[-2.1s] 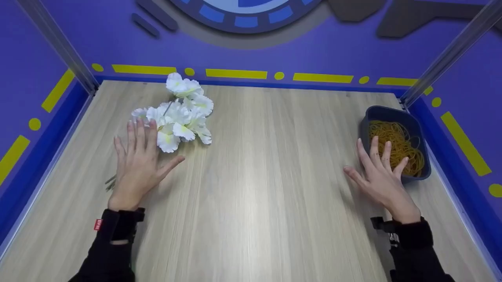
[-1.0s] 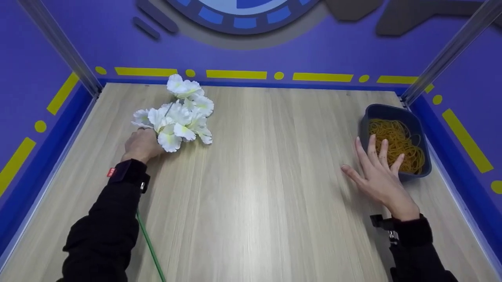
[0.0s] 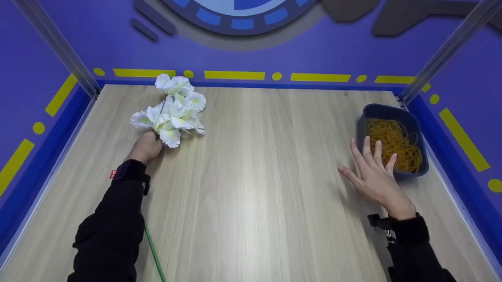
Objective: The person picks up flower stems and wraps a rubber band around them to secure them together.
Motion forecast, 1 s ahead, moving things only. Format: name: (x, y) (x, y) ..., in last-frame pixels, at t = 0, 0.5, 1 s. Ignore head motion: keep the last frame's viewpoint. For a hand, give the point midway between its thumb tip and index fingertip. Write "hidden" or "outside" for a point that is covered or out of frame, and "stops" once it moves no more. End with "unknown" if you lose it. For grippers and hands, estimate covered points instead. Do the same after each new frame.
bunch of white artificial flowers: (168, 122) (165, 110) (168, 103)
left hand: (165, 140) (178, 127) (182, 122)

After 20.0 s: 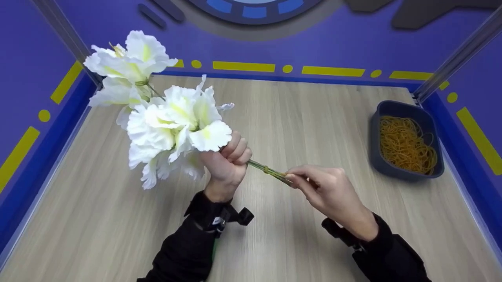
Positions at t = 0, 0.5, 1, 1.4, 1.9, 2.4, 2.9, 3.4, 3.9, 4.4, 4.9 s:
bunch of white artificial flowers: (182, 133) (173, 133) (173, 133) (172, 133) (172, 133) (175, 132) (178, 131) (191, 132) (217, 135) (206, 131) (206, 132)
yellow rubber band: (270, 172) (268, 169) (270, 171) (270, 171) (270, 171) (270, 172) (269, 175) (275, 178) (287, 189) (277, 184) (277, 184)
left hand: (217, 141) (212, 140) (214, 143) (217, 146) (215, 145) (218, 144) (220, 145) (227, 146) (248, 152) (240, 148) (240, 147)
right hand: (290, 181) (297, 185) (308, 185) (309, 186) (310, 187) (308, 185) (302, 188) (299, 186) (287, 180) (284, 184) (282, 183)

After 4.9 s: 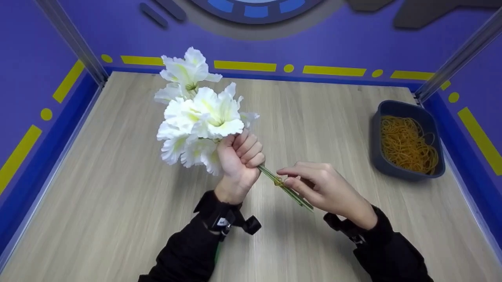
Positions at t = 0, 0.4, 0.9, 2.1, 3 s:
bunch of white artificial flowers: (209, 130) (211, 130) (216, 130) (226, 128) (232, 126)
left hand: (242, 145) (244, 145) (246, 144) (254, 144) (258, 144)
right hand: (284, 181) (282, 188) (278, 195) (278, 199) (280, 199)

